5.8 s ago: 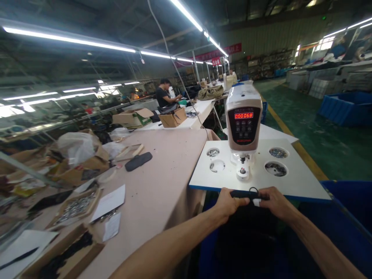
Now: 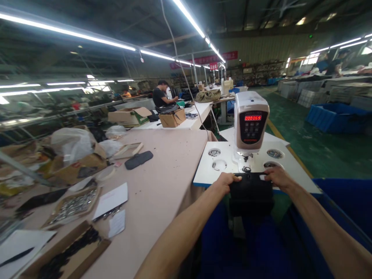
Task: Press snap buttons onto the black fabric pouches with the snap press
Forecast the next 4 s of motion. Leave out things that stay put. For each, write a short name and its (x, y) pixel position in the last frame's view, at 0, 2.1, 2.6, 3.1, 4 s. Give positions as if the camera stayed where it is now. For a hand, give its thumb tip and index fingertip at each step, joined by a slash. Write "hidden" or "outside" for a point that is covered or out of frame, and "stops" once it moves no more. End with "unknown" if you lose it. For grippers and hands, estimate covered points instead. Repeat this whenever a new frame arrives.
flat black fabric pouch: (139, 160) (140, 152) (236, 225) (268, 229) (259, 230)
left hand: (243, 180)/(241, 179) (146, 160)/(142, 159) (224, 243)/(229, 227) (254, 212)/(250, 212) (261, 218)/(253, 214)

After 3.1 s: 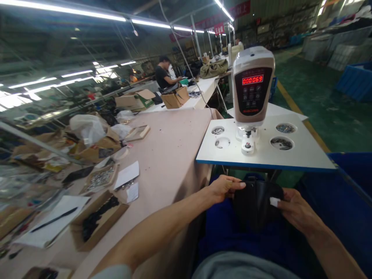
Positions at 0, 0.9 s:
flat black fabric pouch: (257, 203) (248, 204)
left hand: (246, 186)/(244, 187) (253, 192)/(246, 188)
right hand: (271, 205)/(266, 199) (254, 190)/(252, 190)

